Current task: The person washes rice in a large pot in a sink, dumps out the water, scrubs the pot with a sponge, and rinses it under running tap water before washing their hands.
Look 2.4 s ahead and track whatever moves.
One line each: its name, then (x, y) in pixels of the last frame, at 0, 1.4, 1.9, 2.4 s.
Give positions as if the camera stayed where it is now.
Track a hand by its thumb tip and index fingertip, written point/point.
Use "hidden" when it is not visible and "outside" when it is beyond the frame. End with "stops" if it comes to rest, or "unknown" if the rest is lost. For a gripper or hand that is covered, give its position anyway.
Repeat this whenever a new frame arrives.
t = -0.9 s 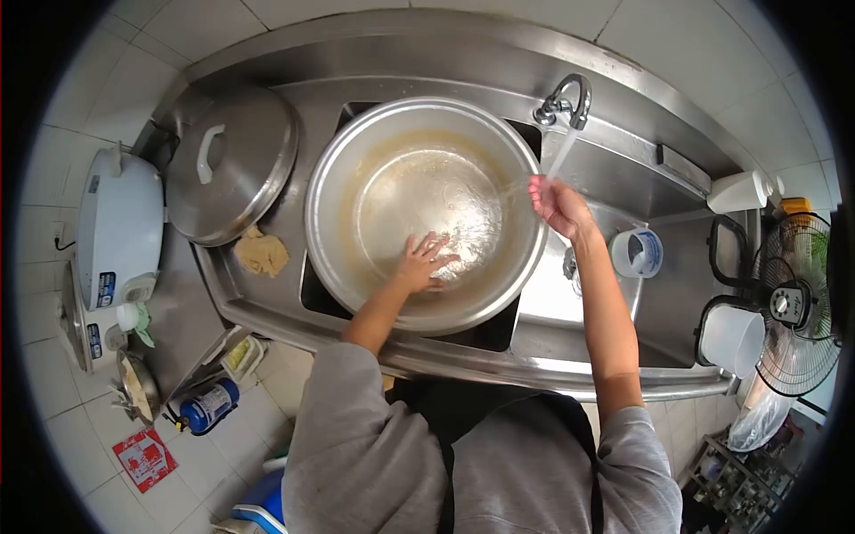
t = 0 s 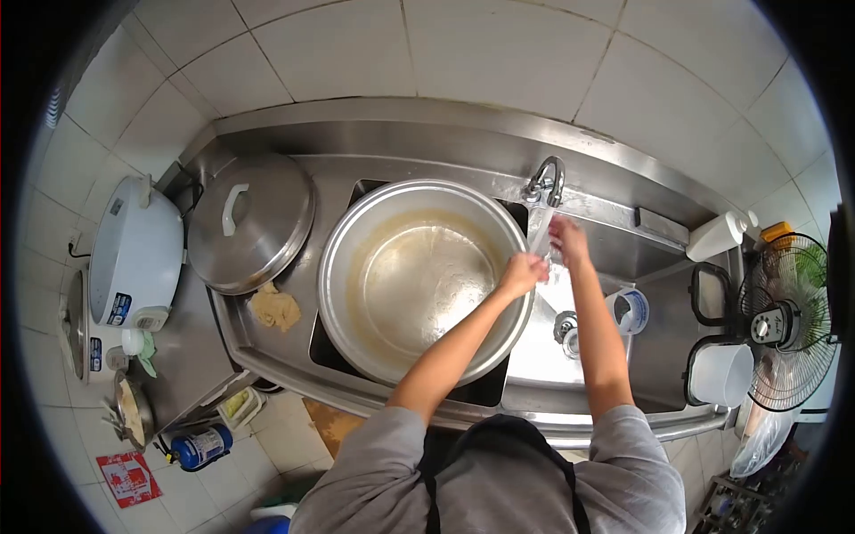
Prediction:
left hand: (542, 261)/(545, 260) (592, 292)/(585, 280) (673, 485)/(689, 462) (668, 488)/(670, 480)
right hand: (557, 218)/(551, 220) (558, 245)/(552, 246) (668, 452)/(680, 448) (674, 518)/(680, 512)

